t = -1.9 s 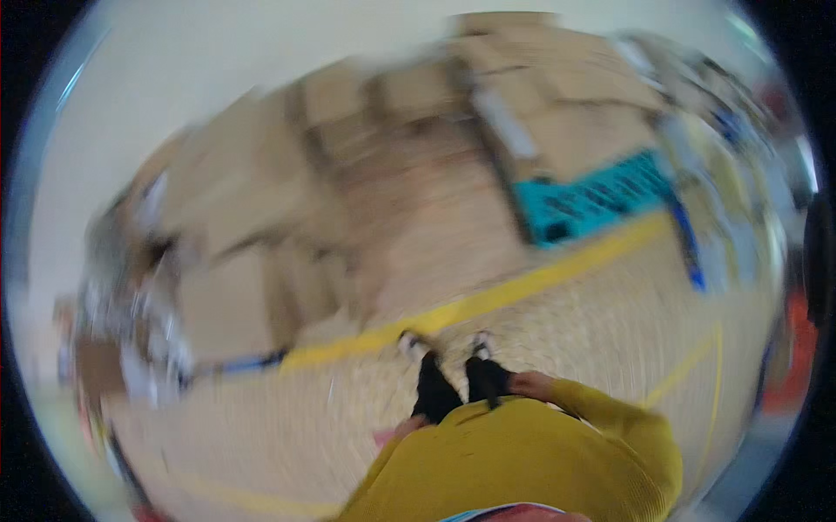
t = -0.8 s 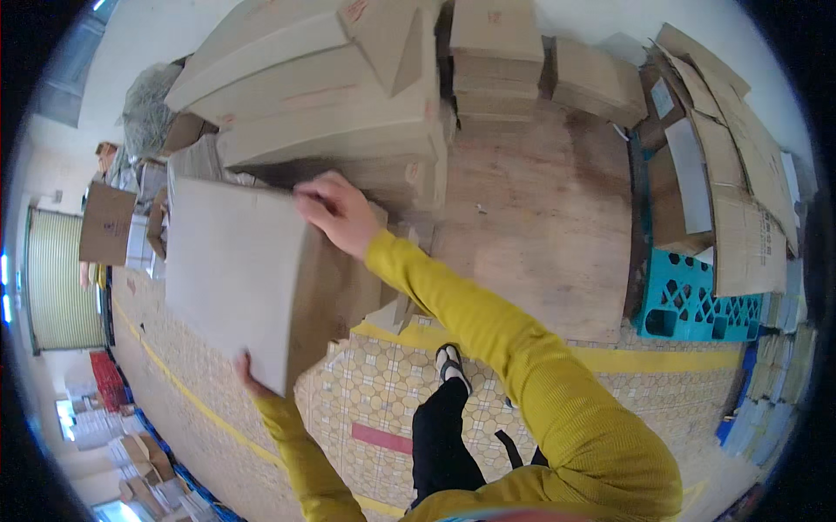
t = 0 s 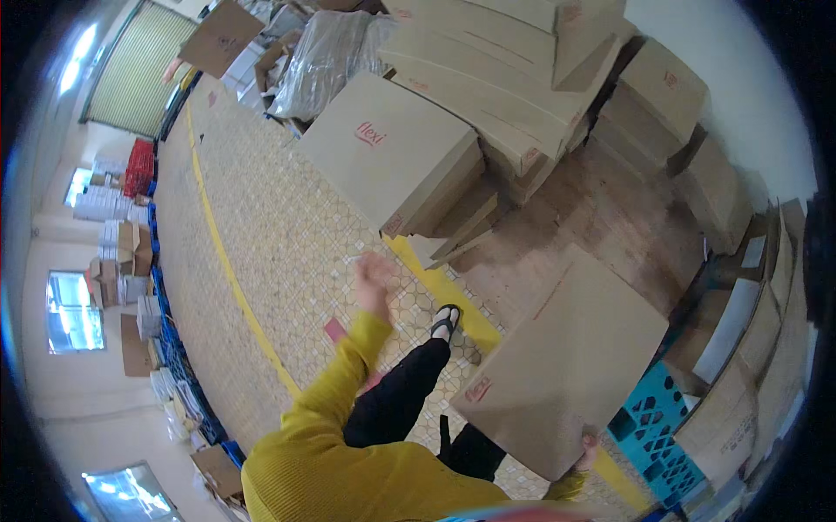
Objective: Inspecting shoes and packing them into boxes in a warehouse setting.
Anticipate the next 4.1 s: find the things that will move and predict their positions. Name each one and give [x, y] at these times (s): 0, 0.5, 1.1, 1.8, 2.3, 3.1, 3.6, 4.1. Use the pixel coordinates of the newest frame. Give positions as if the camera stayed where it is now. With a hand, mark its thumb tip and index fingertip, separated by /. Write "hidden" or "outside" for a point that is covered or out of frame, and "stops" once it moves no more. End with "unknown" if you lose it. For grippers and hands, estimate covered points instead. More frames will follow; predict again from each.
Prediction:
brown flexi shoe box: [562, 363] [590, 355] [573, 343] [601, 311] [608, 314] [613, 316] [656, 315] [373, 240]
brown flexi shoe box: [389, 150] [368, 180] [338, 155] [388, 165] [389, 184] stops
left hand: [376, 264]/[373, 252] [326, 227]/[336, 226] [310, 201]/[322, 193] [375, 217]/[391, 211] [382, 239]/[386, 226] [533, 201]/[568, 204] [501, 330]/[499, 287] [287, 293]/[302, 283]
right hand: [584, 441]/[597, 413] [593, 417]/[588, 398] [576, 404]/[576, 387] [604, 351]/[607, 343] [603, 348]/[608, 340] [608, 350]/[615, 346] [612, 384]/[616, 366] [439, 231]/[442, 205]

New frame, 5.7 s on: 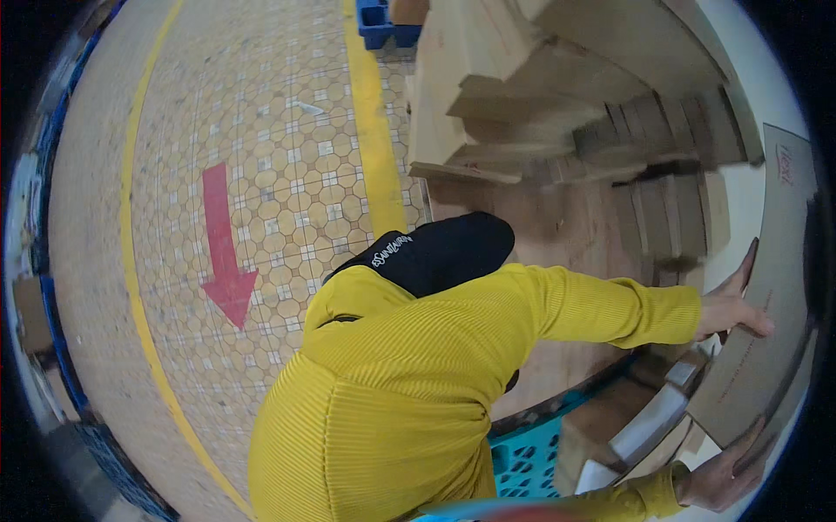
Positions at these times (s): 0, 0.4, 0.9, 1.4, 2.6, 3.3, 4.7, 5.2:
brown flexi shoe box: [764, 307] [624, 331] [567, 315] [559, 319] stops
brown flexi shoe box: [490, 141] [490, 141] [490, 141] [490, 141] [457, 83] [466, 81] [481, 96] [481, 96]
brown flexi shoe box: [470, 170] [470, 170] [470, 170] [470, 170] [481, 140] [482, 141] [468, 130] [468, 130]
brown leather ankle boot: hidden hidden hidden hidden hidden hidden [555, 302] [581, 312]
left hand: [762, 332]/[758, 248] [632, 344]/[635, 351] [530, 281]/[530, 277] [458, 82]/[463, 92] [424, 43]/[437, 44] [436, 46]/[448, 48] [557, 305]/[570, 304] [585, 285]/[588, 260]

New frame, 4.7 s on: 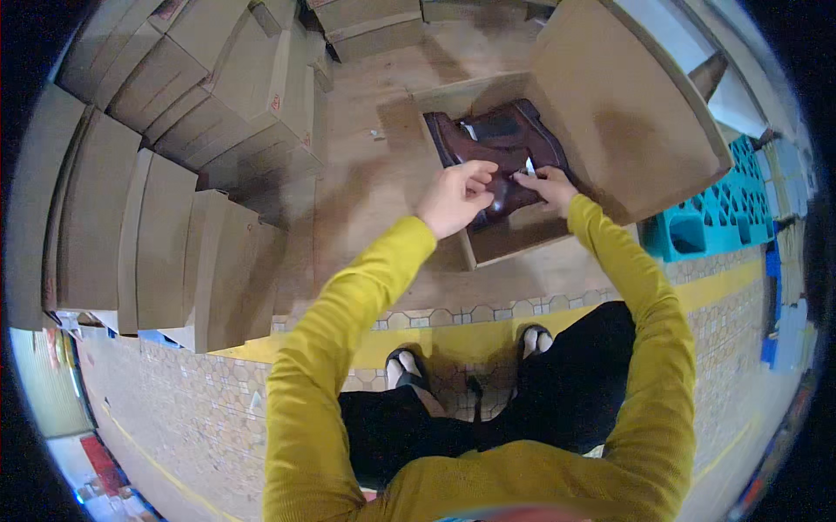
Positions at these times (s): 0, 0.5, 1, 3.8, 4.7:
brown leather ankle boot: [481, 176] [489, 147] [532, 127] [616, 56] [642, 49]
brown leather ankle boot: [520, 133] [520, 133] [520, 133] [427, 6] [474, 44]
left hand: [471, 202]/[473, 171] [433, 145]/[394, 132] [399, 106]/[471, 78] [385, 34]/[403, 31] [482, 34]/[514, 10]
right hand: [503, 175]/[519, 180] [544, 167]/[535, 155] [589, 145]/[554, 147] [673, 129]/[668, 113] [698, 111]/[688, 95]

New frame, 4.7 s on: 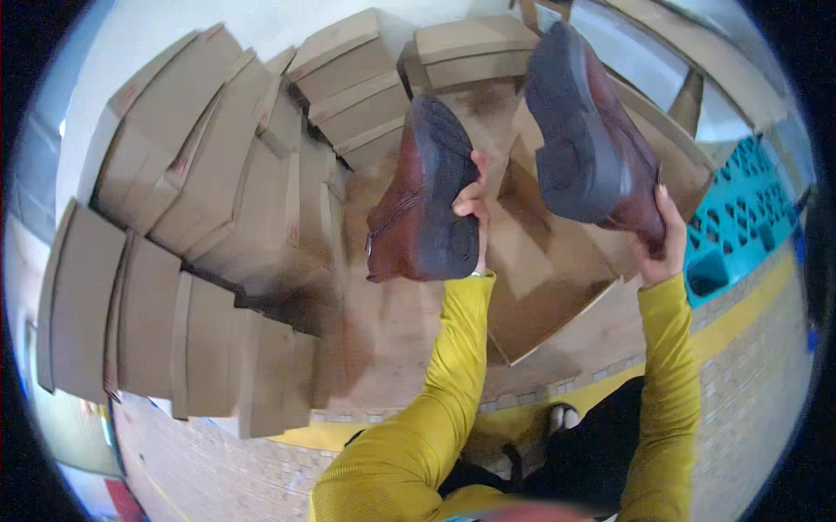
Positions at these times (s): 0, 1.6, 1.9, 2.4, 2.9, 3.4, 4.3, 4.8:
brown leather ankle boot: [590, 137] [551, 235] [548, 262] [530, 254] [538, 253] [541, 255] [534, 265] [528, 270]
brown leather ankle boot: [425, 196] [501, 259] [481, 278] stops
left hand: [428, 187]/[453, 149] [487, 228]/[471, 226] [523, 238]/[513, 230] [532, 270]/[519, 261] [543, 249]/[541, 247] [525, 252]/[525, 224] [523, 240]/[539, 208] [512, 244]/[530, 213]
right hand: [659, 189]/[651, 168] [580, 256]/[593, 195] [560, 274]/[566, 224] [550, 265]/[558, 226] [557, 258]/[570, 218] [558, 258]/[567, 220] [543, 238]/[544, 240] [536, 236]/[538, 241]

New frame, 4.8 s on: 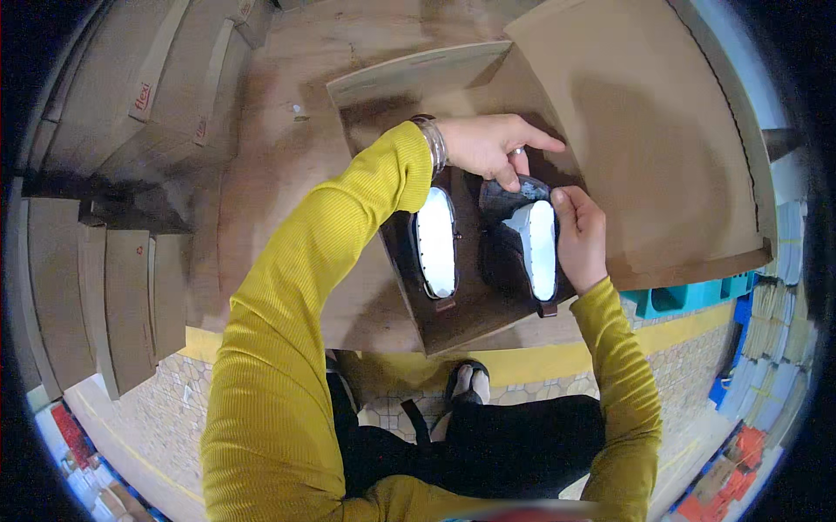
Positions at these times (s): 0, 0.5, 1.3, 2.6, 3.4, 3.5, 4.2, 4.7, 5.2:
brown leather ankle boot: [520, 241] [511, 236] [508, 217] [617, 231] [615, 250] [634, 257] [640, 205] [554, 270] [637, 125]
brown leather ankle boot: [431, 241] [431, 241] [431, 241] [431, 241] [431, 241] [431, 241] [431, 241] [431, 241] [444, 272]
left hand: [511, 188]/[559, 148] [503, 185]/[551, 149] [466, 236]/[454, 205] [571, 248]/[544, 229] [565, 286]/[531, 236] [576, 297]/[543, 259] [607, 300]/[577, 298] [382, 314]/[459, 250] [501, 293]/[511, 242]
right hand: [557, 193]/[552, 198] [549, 188]/[542, 200] [535, 247]/[536, 207] [666, 293]/[699, 240] [666, 317]/[706, 264] [676, 329]/[722, 280] [624, 313]/[746, 222] [596, 309]/[639, 212] unknown

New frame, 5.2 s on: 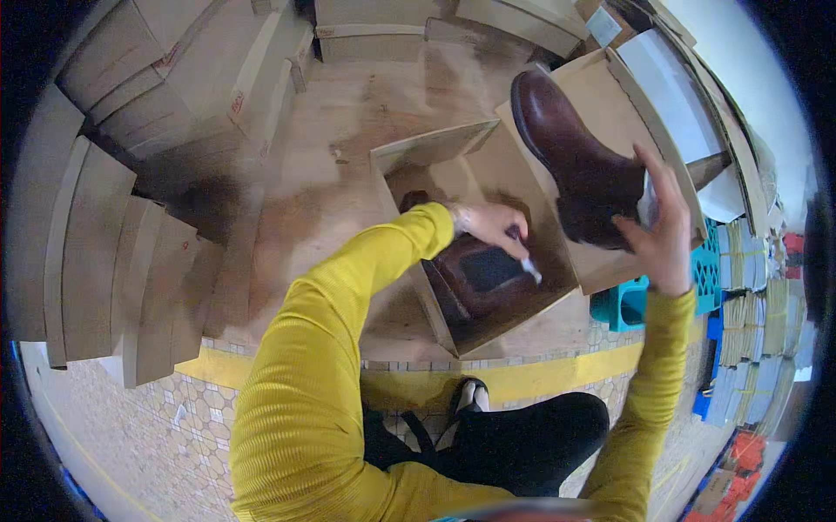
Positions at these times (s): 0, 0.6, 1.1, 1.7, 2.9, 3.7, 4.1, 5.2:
brown flexi shoe box: [477, 235] [477, 235] [477, 235] [477, 235] [556, 240] [639, 359] [694, 333] [694, 333]
brown leather ankle boot: [581, 163] [469, 164] [449, 161] [439, 192] hidden hidden hidden hidden
brown leather ankle boot: [473, 268] [423, 264] [425, 273] [426, 270] hidden hidden hidden hidden
left hand: [519, 268]/[519, 242] [461, 312]/[469, 288] [442, 311]/[443, 288] [433, 321]/[469, 270] [561, 231]/[549, 213] [623, 384]/[625, 341] [733, 248]/[772, 217] unknown
right hand: [629, 217]/[634, 145] [421, 172]/[419, 170] [438, 223]/[459, 162] [481, 224]/[472, 179] [617, 313]/[612, 309] [612, 416]/[602, 404] [683, 380]/[673, 368] [698, 208]/[662, 170]

